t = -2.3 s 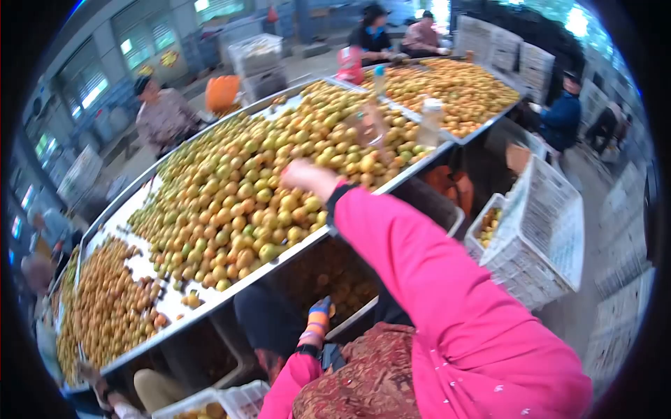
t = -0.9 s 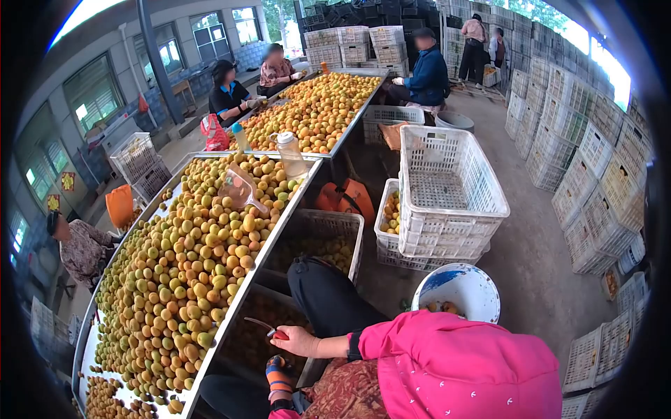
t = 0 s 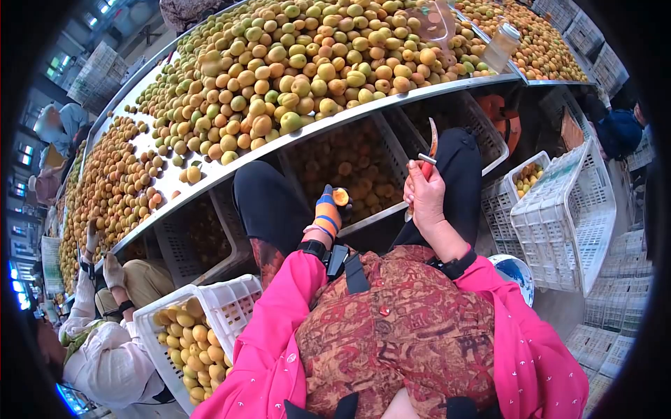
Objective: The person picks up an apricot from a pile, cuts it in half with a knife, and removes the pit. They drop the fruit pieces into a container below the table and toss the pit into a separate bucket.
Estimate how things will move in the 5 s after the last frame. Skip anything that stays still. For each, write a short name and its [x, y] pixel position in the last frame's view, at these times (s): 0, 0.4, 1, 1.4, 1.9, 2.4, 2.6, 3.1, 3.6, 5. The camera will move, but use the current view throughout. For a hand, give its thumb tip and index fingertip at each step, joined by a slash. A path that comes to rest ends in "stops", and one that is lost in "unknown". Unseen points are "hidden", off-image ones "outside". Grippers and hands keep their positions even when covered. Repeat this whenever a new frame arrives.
red-handled curved knife: [428, 161] [421, 163] [409, 166] [409, 167] [412, 164] [358, 39] outside outside outside [603, 194]
cut orange apricot: [340, 196] [344, 194] [339, 202] [338, 203] [336, 205] [342, 208] [350, 212] [354, 206] [358, 204] [354, 133]
left hand: [327, 184]/[343, 189] [331, 183]/[339, 186] [336, 185]/[339, 193] [336, 185]/[341, 194] [337, 189]/[339, 196] [344, 196]/[345, 201] [351, 195]/[353, 206] [357, 192]/[358, 200] [358, 193]/[360, 196] [358, 122]/[349, 113]
right hand: [412, 163]/[413, 169] [407, 167]/[407, 173] [399, 171]/[398, 171] [400, 171]/[398, 172] [403, 169]/[402, 171] [354, 47]/[356, 59] outside outside outside [594, 192]/[594, 196]

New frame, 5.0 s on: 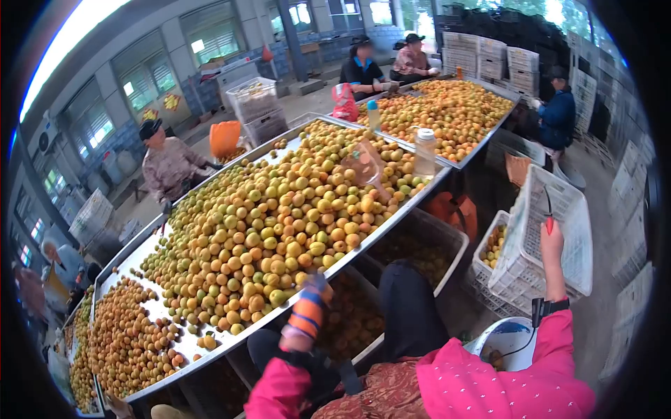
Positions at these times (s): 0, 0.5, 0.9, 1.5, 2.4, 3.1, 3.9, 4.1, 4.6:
red-handled curved knife: [549, 217] [561, 245] [555, 248] [556, 252] [536, 245] [348, 253] [361, 295] [360, 298] [354, 292]
cut orange apricot: [327, 292] [330, 301] [332, 309] [336, 320] [339, 340] [331, 336] [331, 336] [330, 336] [301, 313]
left hand: [328, 283]/[320, 278] [280, 160]/[270, 154] [275, 165]/[264, 159] [333, 308]/[336, 311] [345, 337]/[345, 338] [310, 329]/[332, 326] [331, 334]/[330, 331] [327, 333]/[329, 333] [297, 313]/[301, 314]
right hand: [539, 224]/[543, 225] [554, 249]/[558, 253] [551, 253]/[555, 256] [551, 252]/[554, 256] [527, 246]/[526, 247] [340, 264]/[344, 264] [353, 301]/[358, 307] [352, 304]/[358, 308] [345, 298]/[351, 302]

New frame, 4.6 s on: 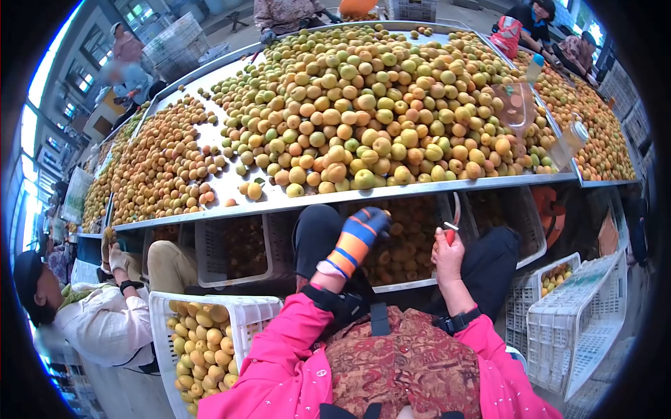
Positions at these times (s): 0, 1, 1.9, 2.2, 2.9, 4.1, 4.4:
red-handled curved knife: [451, 228] [424, 131] [414, 143] [416, 144] [418, 138] [410, 136] [408, 140]
large yellow apricot: [334, 172] [395, 115] [398, 125] [402, 126] [397, 119] [398, 123] [396, 125]
left hand: [382, 214]/[384, 216] [377, 108]/[400, 109] [394, 123]/[403, 117] [397, 124]/[407, 123] [396, 118]/[399, 111] [400, 124]/[393, 109] [394, 122]/[392, 117]
right hand: [439, 228]/[441, 236] [423, 135]/[417, 143] [408, 144]/[408, 150] [408, 146]/[407, 151] [412, 140]/[415, 144] [405, 140]/[413, 145] [402, 142]/[411, 148]

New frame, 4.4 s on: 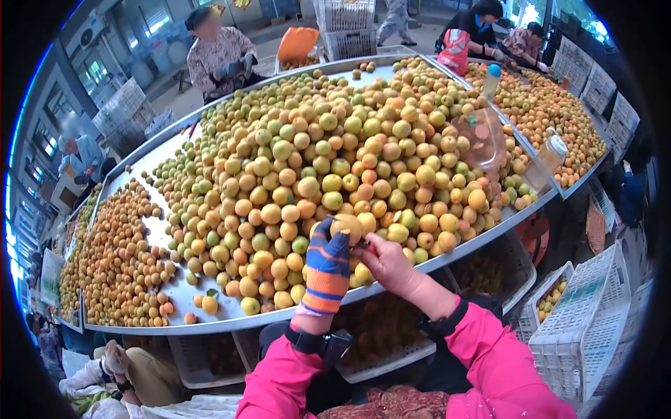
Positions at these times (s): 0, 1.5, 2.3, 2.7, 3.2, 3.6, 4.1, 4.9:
red-handled curved knife: [363, 243] [383, 229] [388, 228] [384, 230] [384, 232] [396, 219] [383, 231] [413, 229]
large yellow apricot: [345, 229] [372, 243] [376, 246] [377, 246] [379, 246] [381, 246] [374, 245] [401, 244]
left hand: [340, 232]/[338, 218] [360, 231]/[363, 232] [372, 233]/[372, 235] [372, 234]/[373, 241] [381, 238]/[377, 246] [376, 231]/[371, 226] [345, 228]/[366, 233] [389, 230]/[389, 233]
right hand: [355, 251]/[368, 250] [368, 252]/[378, 233] [382, 233]/[377, 241] [380, 236]/[380, 239] [387, 233]/[371, 242] [390, 227]/[385, 229] [373, 241]/[384, 236] [404, 235]/[406, 240]

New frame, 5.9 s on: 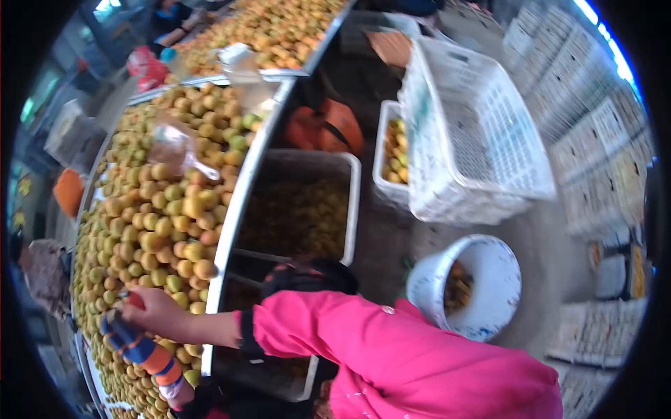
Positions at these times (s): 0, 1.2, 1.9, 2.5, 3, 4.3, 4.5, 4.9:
red-handled curved knife: [128, 296] [133, 325] [140, 327] [136, 293] [131, 265] [156, 364] [142, 346] [131, 282]
large yellow apricot: hidden [153, 368] [148, 354] [149, 342] [154, 349] [167, 373] [154, 365] [178, 339]
left hand: [145, 307]/[140, 305] [137, 369]/[143, 352] [155, 354]/[142, 348] [139, 346]/[141, 333] [140, 353]/[145, 334] [154, 376]/[149, 359] [139, 370]/[141, 353] [154, 340]/[166, 327]
right hand: [122, 308]/[134, 311] [134, 335]/[135, 338] [138, 341]/[147, 342] [137, 308]/[142, 308] [129, 280]/[131, 265] [158, 375]/[157, 366] [140, 353]/[146, 350] [118, 282]/[148, 305]

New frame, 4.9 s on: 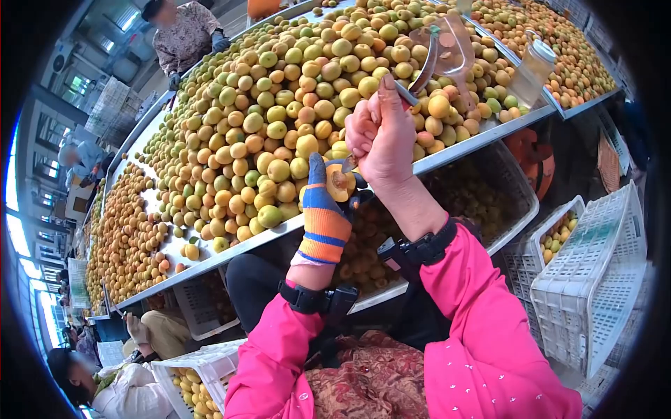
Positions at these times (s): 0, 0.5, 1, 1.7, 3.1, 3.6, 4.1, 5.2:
red-handled curved knife: [405, 95] [385, 95] [334, 118] [385, 99] [345, 117] [432, 160] [496, 265] hidden
large yellow apricot: [340, 180] [339, 183] [337, 181] [333, 179] hidden [341, 255] stops
left hand: [312, 155]/[338, 160] [333, 161]/[337, 169] [338, 186]/[341, 169] [334, 164]/[353, 154] [316, 174]/[305, 157] [350, 271]/[356, 265] [345, 272]/[352, 271] [337, 248]/[331, 261]
right hand: [393, 80]/[385, 128] [374, 83]/[368, 126] [318, 117]/[321, 131] [379, 83]/[369, 122] [341, 122]/[351, 113] [415, 168]/[415, 170] [472, 275]/[470, 271] unknown

